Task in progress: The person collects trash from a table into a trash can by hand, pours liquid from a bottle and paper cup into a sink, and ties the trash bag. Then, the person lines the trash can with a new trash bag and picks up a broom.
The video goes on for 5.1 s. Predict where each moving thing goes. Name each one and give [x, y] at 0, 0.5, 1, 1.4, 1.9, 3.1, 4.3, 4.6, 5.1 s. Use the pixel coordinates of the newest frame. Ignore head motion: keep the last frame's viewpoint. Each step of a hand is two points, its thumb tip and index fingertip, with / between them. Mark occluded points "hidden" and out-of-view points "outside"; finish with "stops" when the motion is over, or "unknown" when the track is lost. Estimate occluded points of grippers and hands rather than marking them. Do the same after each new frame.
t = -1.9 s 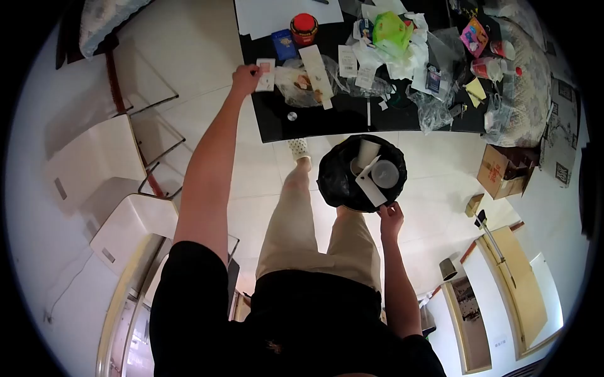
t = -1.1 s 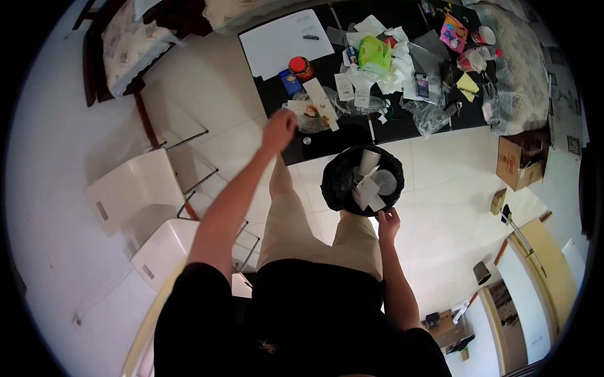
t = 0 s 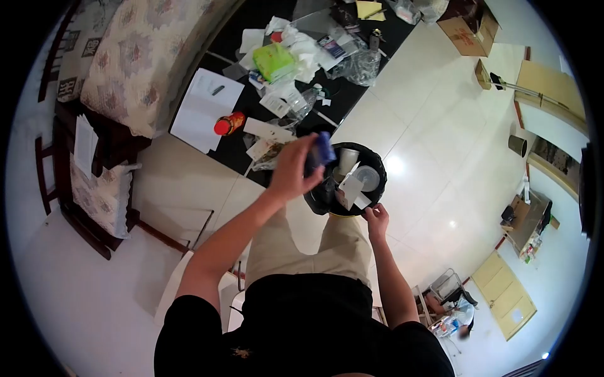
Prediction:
trash can with black liner: [347, 179] [395, 141] [421, 137] [427, 131] [423, 124] [426, 98] [425, 80] [424, 75] [421, 74]
small blue box: [323, 150] [421, 103] [421, 103] [421, 103] [421, 103] [421, 103] [421, 103] [421, 103] hidden
purple printed box: [331, 47] [331, 43] [398, 36] [438, 33] [453, 59] [438, 75] [438, 75] [438, 75] hidden
green tissue pack: [274, 61] [274, 61] [274, 61] [274, 61] [274, 61] [252, 44] [275, 2] stops
bunch of white tissues: [302, 55] [302, 55] [302, 55] [302, 55] [302, 55] [302, 55] [296, 55] [281, 57] [434, 46]
left hand: [321, 167]/[313, 135] [342, 44]/[320, 42] [402, 46]/[405, 21] [443, 40]/[450, 3] [455, 74]/[456, 37] [261, 52]/[254, 53] [298, 65]/[291, 54] [282, 55]/[276, 53] [447, 70]/[434, 50]
right hand: [368, 208]/[370, 211] [416, 164]/[421, 169] [439, 165]/[441, 168] [444, 163]/[446, 166] [441, 155]/[443, 159] [459, 126]/[459, 126] [462, 97]/[466, 97] [460, 91]/[466, 94] [457, 90]/[463, 95]

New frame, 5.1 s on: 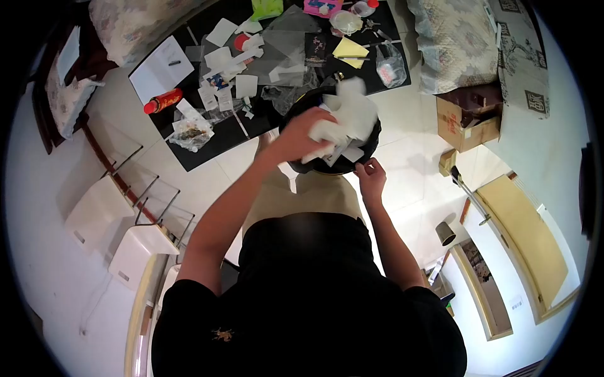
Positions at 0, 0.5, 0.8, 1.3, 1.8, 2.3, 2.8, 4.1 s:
trash can with black liner: [332, 134] [320, 129] [322, 130] [326, 135] [323, 135] [317, 131] [317, 132] [281, 166]
bunch of white tissues: [346, 118] [335, 129] [330, 128] stops
white paper scraps with blue wrapper: [225, 68] [225, 68] [225, 68] [225, 68] [217, 79] [324, 140] [322, 153] [280, 180]
plastic bag with food scraps: [191, 132] [191, 132] [191, 132] [191, 132] [191, 132] [191, 132] [191, 132] [206, 129]
left hand: [331, 147]/[334, 122] [324, 148]/[333, 134] [322, 149]/[328, 132] [233, 87]/[225, 59] [210, 86]/[208, 84] [312, 157]/[321, 141] [306, 170]/[314, 138] [179, 143]/[181, 138]
right hand: [359, 164]/[363, 171] [349, 164]/[354, 170] [352, 159]/[357, 164] [351, 162]/[354, 165] [349, 162]/[354, 167] [345, 162]/[348, 166] [345, 162]/[348, 165] [296, 200]/[298, 198]

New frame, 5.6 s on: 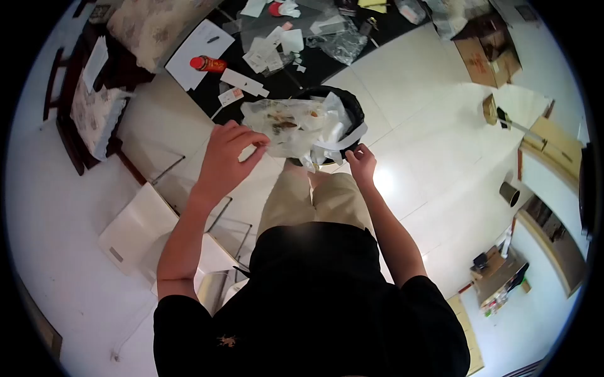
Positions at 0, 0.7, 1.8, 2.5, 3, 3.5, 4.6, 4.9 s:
trash can with black liner: [323, 125] [314, 162] [310, 133] stops
plastic bag with food scraps: [286, 123] [310, 138] stops
red drink bottle: [209, 64] [209, 64] [209, 64] [209, 64] [209, 64] [195, 77] [245, 258] [251, 260]
left hand: [262, 149]/[263, 144] [285, 168]/[285, 152] [233, 180]/[235, 176] [237, 177]/[237, 174] [192, 81]/[185, 67] [172, 78]/[175, 67] [225, 291]/[237, 283] [229, 298]/[236, 287]
right hand: [348, 151]/[353, 155] [338, 189]/[341, 191] [307, 153]/[308, 155] [308, 167]/[305, 167] [318, 178]/[315, 179] [211, 145]/[221, 134] [228, 281]/[249, 270] [231, 285]/[253, 275]

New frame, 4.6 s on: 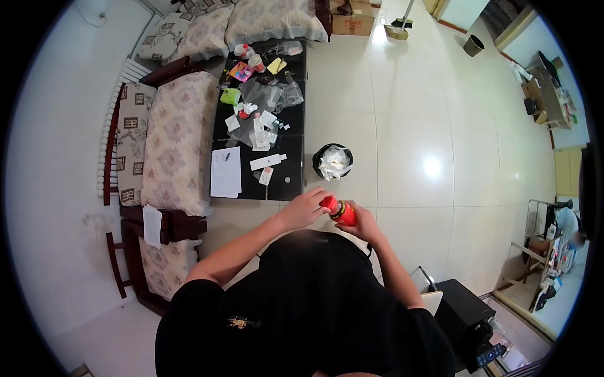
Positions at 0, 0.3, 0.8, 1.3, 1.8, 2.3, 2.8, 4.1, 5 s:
red drink bottle: [340, 211] [340, 201] [336, 184] [325, 196] [317, 201] [305, 204] [330, 159] [334, 155] [337, 156]
left hand: [329, 211]/[331, 196] [328, 199]/[326, 188] [305, 173]/[303, 170] [297, 193]/[301, 183] [299, 202]/[298, 189] [277, 206]/[283, 192] [326, 164]/[324, 157] [331, 169]/[333, 167] [328, 185]/[327, 186]
right hand: [337, 227]/[343, 203] [337, 218]/[343, 195] [330, 192]/[336, 171] [318, 203]/[324, 181] [311, 212]/[316, 190] [302, 220]/[298, 200] [336, 190]/[342, 174] [359, 196]/[359, 191] [362, 192]/[363, 186]

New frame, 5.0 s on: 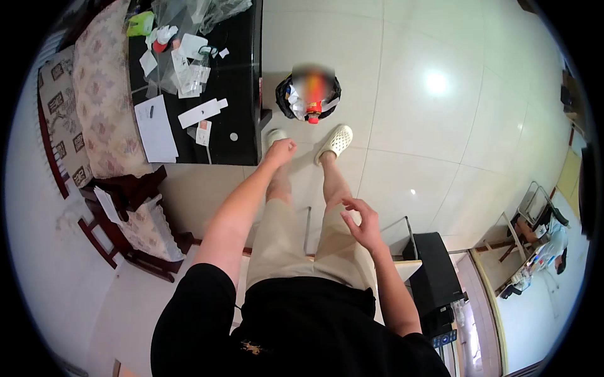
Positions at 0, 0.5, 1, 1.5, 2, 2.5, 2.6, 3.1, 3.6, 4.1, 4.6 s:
red drink bottle: [313, 96] [317, 95] [304, 113] [296, 132] [302, 109] stops
left hand: [296, 148]/[294, 146] [319, 113]/[318, 122] [302, 128]/[299, 143] [290, 151]/[283, 165] [300, 178]/[292, 179] [256, 200]/[256, 199] [254, 200]/[255, 199] [223, 192]/[226, 191] [308, 143]/[308, 146] [307, 45]/[310, 54] outside
right hand: [344, 213]/[347, 198] [349, 214]/[351, 201] [371, 246]/[376, 231] [359, 248]/[363, 231] [346, 248]/[348, 232] [328, 236]/[326, 218] [315, 237]/[313, 218] [248, 235]/[243, 215] [463, 115]/[454, 98] outside unknown

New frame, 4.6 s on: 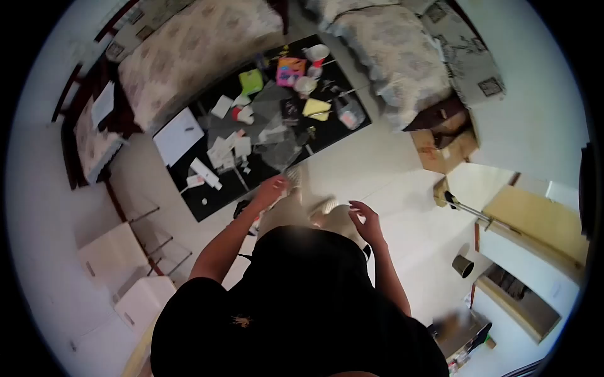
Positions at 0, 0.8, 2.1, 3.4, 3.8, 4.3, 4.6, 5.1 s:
left hand: [283, 184]/[283, 182] [325, 248]/[319, 244] outside outside outside outside outside outside
right hand: [350, 213]/[351, 202] [376, 182]/[368, 175] outside outside outside outside outside outside

